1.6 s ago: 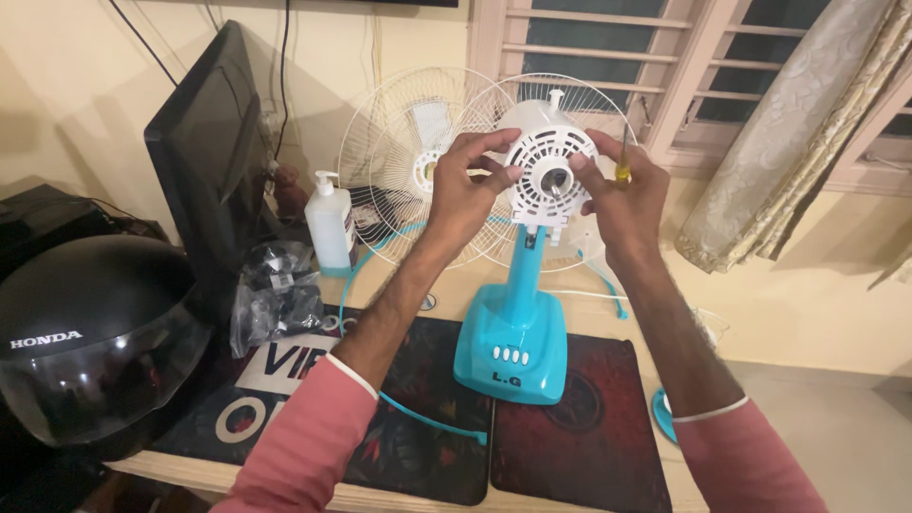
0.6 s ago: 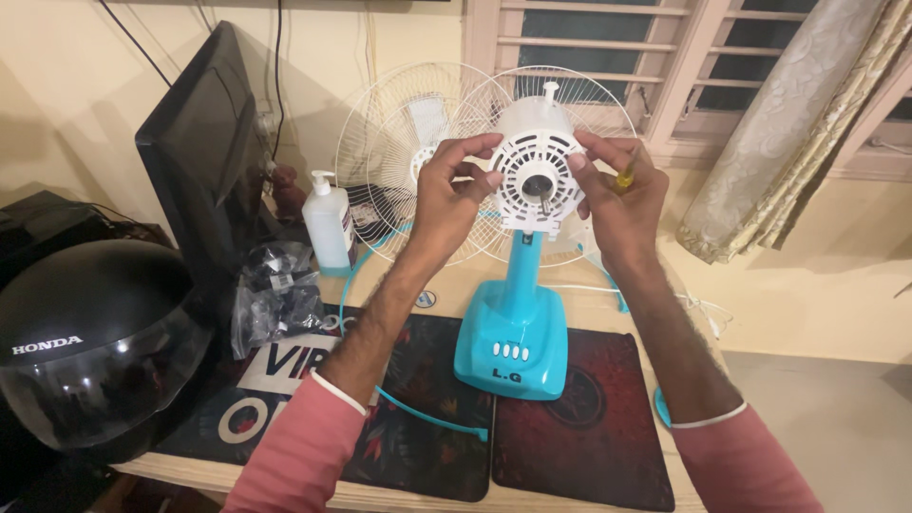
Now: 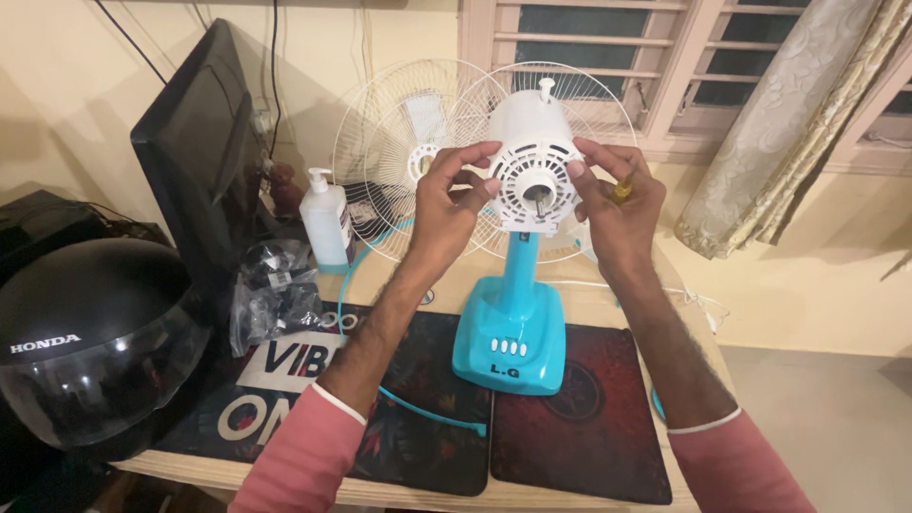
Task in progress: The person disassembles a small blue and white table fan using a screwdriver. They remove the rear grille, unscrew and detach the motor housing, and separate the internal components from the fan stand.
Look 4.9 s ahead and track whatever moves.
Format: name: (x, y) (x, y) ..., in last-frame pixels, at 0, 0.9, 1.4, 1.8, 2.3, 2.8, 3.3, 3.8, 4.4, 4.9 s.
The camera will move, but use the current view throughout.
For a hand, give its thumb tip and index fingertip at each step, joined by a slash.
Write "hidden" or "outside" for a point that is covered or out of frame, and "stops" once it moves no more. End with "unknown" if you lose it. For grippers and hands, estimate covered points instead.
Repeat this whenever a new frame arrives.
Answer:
yellow-handled screwdriver: (624, 187) (627, 186) (631, 186) (640, 188) (644, 186) (643, 186) (642, 185) (643, 214) (613, 237) (613, 243)
left hand: (497, 190)/(499, 149) (513, 112)/(500, 113) (515, 120)/(499, 116) (508, 110)/(532, 107) (519, 108)/(498, 107) (515, 114)/(505, 110) (513, 108)/(506, 110) (511, 113)/(499, 115) (492, 234)/(496, 211) (502, 241)/(494, 227)
right hand: (572, 168)/(578, 145) (579, 161)/(580, 143) (576, 166)/(584, 141) (579, 168)/(591, 141) (584, 166)/(593, 144) (581, 169)/(590, 147) (582, 166)/(589, 148) (597, 184)/(592, 176) (565, 223)/(557, 208) (565, 223)/(559, 212)

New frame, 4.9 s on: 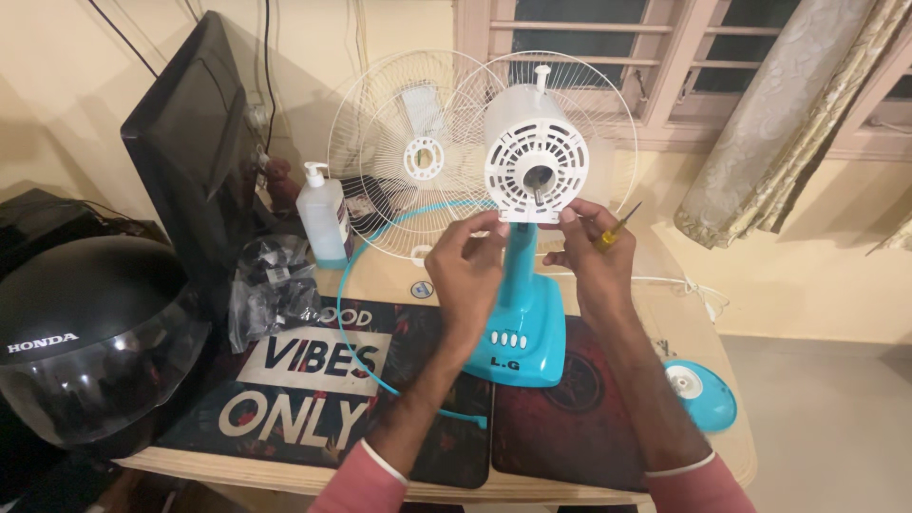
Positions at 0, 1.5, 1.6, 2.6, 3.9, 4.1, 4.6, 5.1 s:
yellow-handled screwdriver: (614, 232) (606, 228) (606, 227) (606, 222) (620, 155) (617, 151) (607, 132) (609, 130)
left hand: (503, 231)/(494, 217) (510, 163)/(497, 138) (511, 167)/(496, 141) (503, 146)/(506, 136) (506, 180)/(492, 167) (504, 177)/(493, 165) (505, 174)/(490, 142) (522, 159)/(503, 148)
right hand: (566, 213)/(560, 201) (561, 212)/(559, 205) (563, 213)/(560, 205) (564, 213)/(562, 202) (571, 156)/(582, 152) (571, 154)/(582, 149) (559, 152)/(569, 135) (561, 160)/(575, 146)

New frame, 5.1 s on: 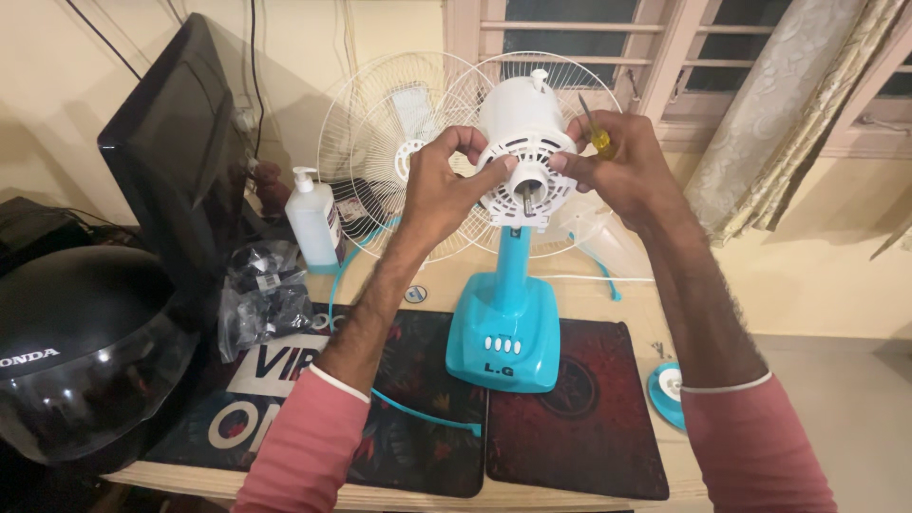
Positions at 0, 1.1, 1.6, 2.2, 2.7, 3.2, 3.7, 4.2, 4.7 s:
yellow-handled screwdriver: (597, 133) (600, 137) (625, 138) (608, 210) (606, 203) (597, 184) (570, 183) (583, 183) (602, 150)
left hand: (509, 164)/(490, 153) (551, 163)/(543, 131) (561, 165)/(553, 126) (546, 161)/(545, 134) (545, 161)/(547, 132) (535, 159)/(545, 106) (550, 164)/(556, 104) (533, 171)/(547, 114) (532, 161)/(556, 105)
right hand: (549, 164)/(564, 150) (557, 166)/(569, 154) (570, 164)/(579, 149) (587, 190)/(599, 192) (590, 179)/(600, 189) (576, 164)/(592, 177) (571, 187)/(577, 190) (573, 209)/(593, 183) (550, 169)/(563, 143)

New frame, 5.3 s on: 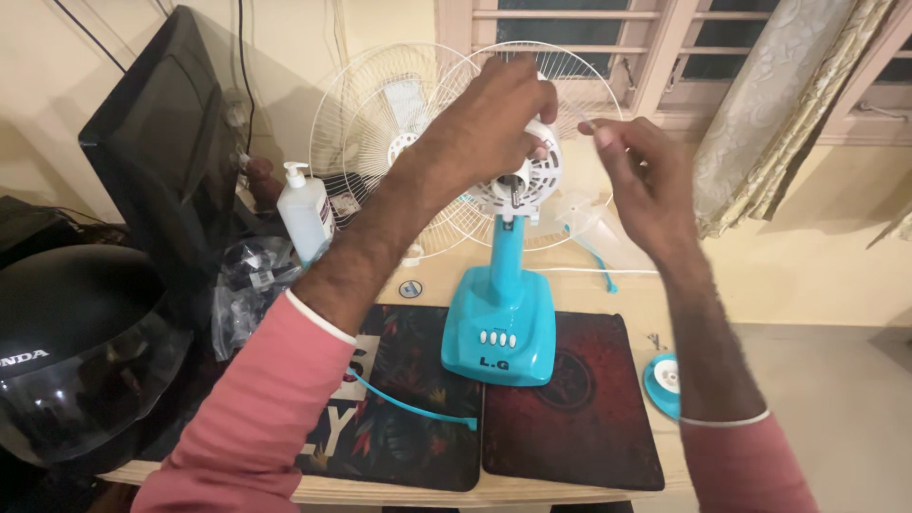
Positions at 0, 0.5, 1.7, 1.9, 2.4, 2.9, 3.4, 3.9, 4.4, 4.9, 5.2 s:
yellow-handled screwdriver: (616, 143) (625, 125) (607, 107) (600, 100) (603, 91) (583, 163) (560, 184) (539, 181) (531, 204) (596, 170) (597, 152)
left hand: (540, 157)/(545, 120) (539, 138)/(537, 111) (538, 139)/(528, 110) (537, 135)/(528, 111) (537, 125)/(534, 104) (529, 134)/(532, 101) (531, 141)/(538, 93) (515, 155)/(532, 120) (535, 158)/(535, 124) (535, 149)/(549, 116) (530, 155)/(551, 111)
right hand: (598, 139)/(588, 135) (599, 129)/(600, 119) (595, 119)/(590, 106) (590, 111)/(587, 104) (593, 107)/(588, 109) (559, 163)/(570, 146) (547, 163)/(555, 158) (515, 208)/(527, 188) (509, 211)/(529, 188) (592, 165)/(569, 171) (609, 116)/(584, 154)

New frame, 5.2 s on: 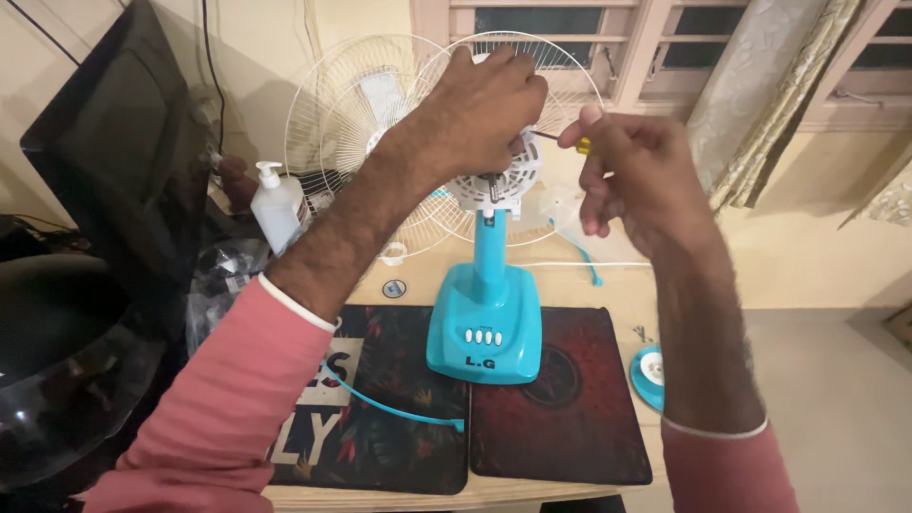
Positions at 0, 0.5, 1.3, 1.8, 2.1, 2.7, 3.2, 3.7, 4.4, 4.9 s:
yellow-handled screwdriver: (579, 144) (548, 170) (569, 169) (550, 123) (548, 132) (543, 136) (547, 136) (526, 35) (485, 78) (475, 31)
left hand: (511, 147)/(531, 101) (503, 148)/(520, 98) (514, 140)/(522, 108) (478, 147)/(474, 90) (482, 148)/(458, 109) (473, 161)/(448, 141) (472, 159)/(444, 146) (469, 142)/(449, 123) stops
right hand: (589, 106)/(565, 145) (541, 160)/(519, 169) (550, 199)/(583, 163) (510, 147)/(535, 113) (511, 145)/(538, 121) (518, 146)/(539, 120) (520, 132)/(537, 114) (487, 99)/(530, 79) (461, 98)/(474, 72) (455, 76)/(467, 56)

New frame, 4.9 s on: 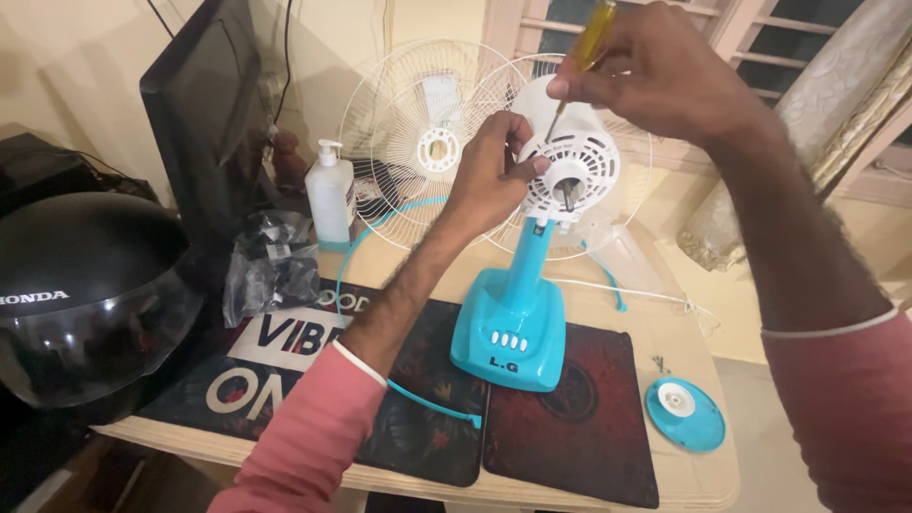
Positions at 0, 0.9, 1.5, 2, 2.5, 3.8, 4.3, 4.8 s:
yellow-handled screwdriver: (581, 57) (548, 53) (521, 78) (527, 99) (557, 86) (518, 73) (514, 76) (555, 174)
left hand: (544, 163)/(526, 138) (545, 163)/(525, 140) (543, 166)/(525, 152) (540, 163)/(521, 151) (542, 167)/(524, 149) (543, 166)/(528, 142) (541, 164)/(529, 113) (540, 167)/(520, 141)
right hand: (556, 95)/(567, 77) (530, 83)/(536, 81) (524, 105)/(532, 89) (529, 127)/(538, 118) (551, 117)/(548, 106) (519, 96)/(534, 98) (512, 109)/(530, 104) (544, 174)/(534, 150)

